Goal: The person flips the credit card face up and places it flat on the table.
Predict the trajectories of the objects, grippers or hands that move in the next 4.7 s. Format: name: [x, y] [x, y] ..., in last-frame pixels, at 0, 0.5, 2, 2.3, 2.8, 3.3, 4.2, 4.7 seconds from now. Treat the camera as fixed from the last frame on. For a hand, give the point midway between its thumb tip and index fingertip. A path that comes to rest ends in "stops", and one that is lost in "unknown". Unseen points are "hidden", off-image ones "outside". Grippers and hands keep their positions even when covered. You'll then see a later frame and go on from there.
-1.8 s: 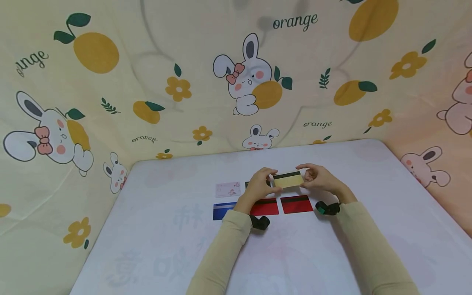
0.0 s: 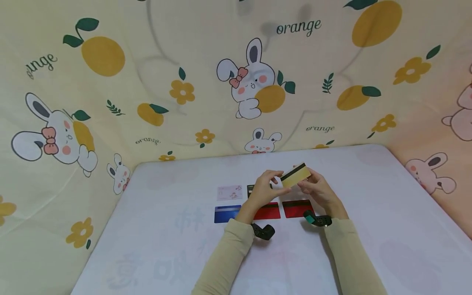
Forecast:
left hand: [291, 181] [291, 180] [299, 169] [299, 170] [298, 170] [297, 169] [294, 166] [292, 167]
right hand: [300, 175] [301, 173] [295, 177] [295, 178] [293, 179] stops

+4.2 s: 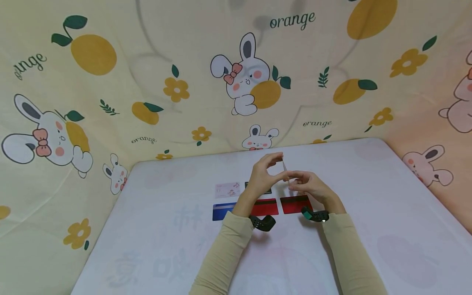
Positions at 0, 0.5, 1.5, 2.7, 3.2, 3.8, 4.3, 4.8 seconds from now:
gold credit card: [285, 172] [285, 170] [287, 171] [289, 174] [292, 177] [290, 182] stops
left hand: [291, 163] [289, 164] [285, 167] [282, 176] [285, 179] [285, 183] stops
right hand: [290, 181] [293, 179] [298, 175] [303, 174] [305, 177] [304, 180] stops

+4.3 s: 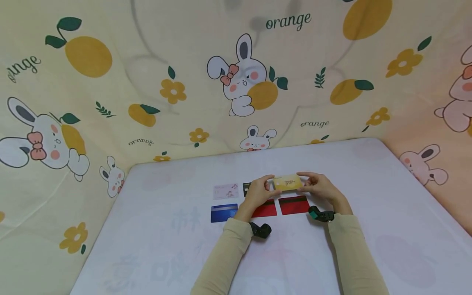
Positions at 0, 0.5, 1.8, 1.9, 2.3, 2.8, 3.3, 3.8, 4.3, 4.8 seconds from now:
left hand: [282, 184] [282, 185] [282, 185] [282, 185] [282, 185] [281, 185] [275, 185] [261, 189] [241, 193] [225, 201]
right hand: [301, 181] [301, 182] [300, 184] [301, 184] [301, 184] [301, 184] [299, 183] [281, 185] [261, 193] [246, 203]

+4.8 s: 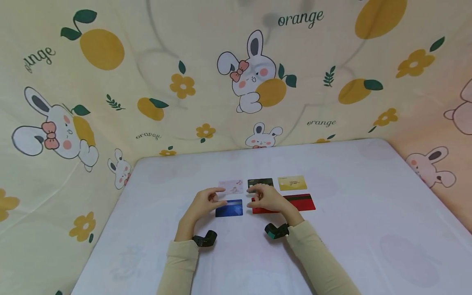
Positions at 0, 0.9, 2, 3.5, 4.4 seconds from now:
left hand: [230, 197] [223, 208] [223, 208] [224, 205] [224, 203]
right hand: [252, 199] [245, 204] [244, 208] [244, 203] [242, 197]

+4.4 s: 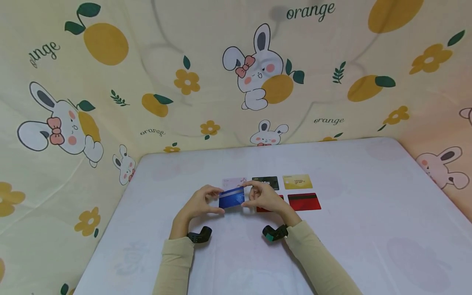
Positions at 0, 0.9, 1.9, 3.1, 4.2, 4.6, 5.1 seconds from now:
left hand: [228, 202] [235, 196] [242, 197] [237, 193] [237, 190] stops
right hand: [246, 195] [244, 197] [242, 197] [240, 200] [236, 204] stops

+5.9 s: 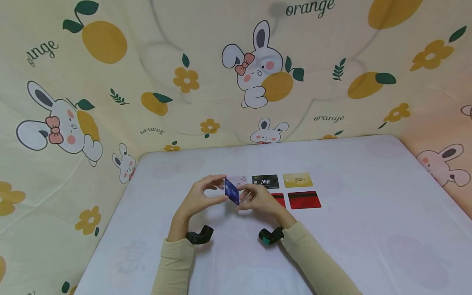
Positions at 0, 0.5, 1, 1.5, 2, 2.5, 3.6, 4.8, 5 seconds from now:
blue credit card: [232, 192] [232, 191] [232, 192] [231, 192] [231, 193] [231, 194] [232, 198] stops
left hand: [231, 187] [229, 187] [227, 188] [225, 190] [224, 192] [224, 194] [224, 200] stops

